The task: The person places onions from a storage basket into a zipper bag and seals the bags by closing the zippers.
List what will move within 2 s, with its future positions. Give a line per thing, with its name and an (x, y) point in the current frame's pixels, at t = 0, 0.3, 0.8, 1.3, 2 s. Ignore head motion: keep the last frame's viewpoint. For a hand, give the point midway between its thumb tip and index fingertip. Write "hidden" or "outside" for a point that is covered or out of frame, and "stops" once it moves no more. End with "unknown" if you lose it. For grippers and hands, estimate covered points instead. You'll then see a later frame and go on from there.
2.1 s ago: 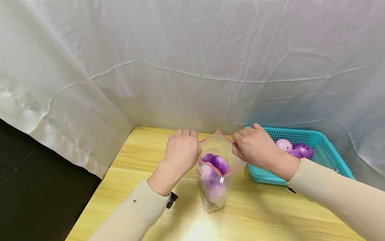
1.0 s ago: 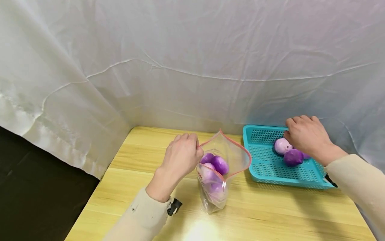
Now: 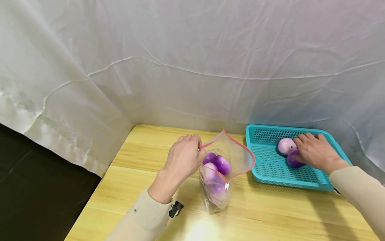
right hand: (296, 150) (300, 152) (300, 153) (293, 162) unknown

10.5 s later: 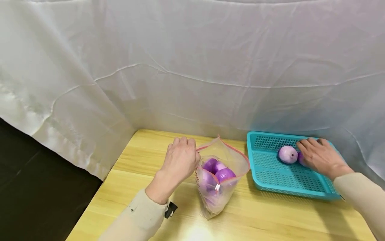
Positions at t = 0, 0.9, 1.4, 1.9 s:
right hand: (303, 150) (294, 153) (292, 152) unknown

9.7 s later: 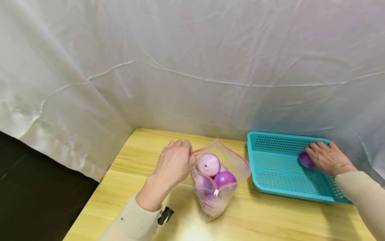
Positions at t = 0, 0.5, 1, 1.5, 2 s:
glossy purple onion: (306, 160) (307, 160) (306, 158) (299, 150) hidden

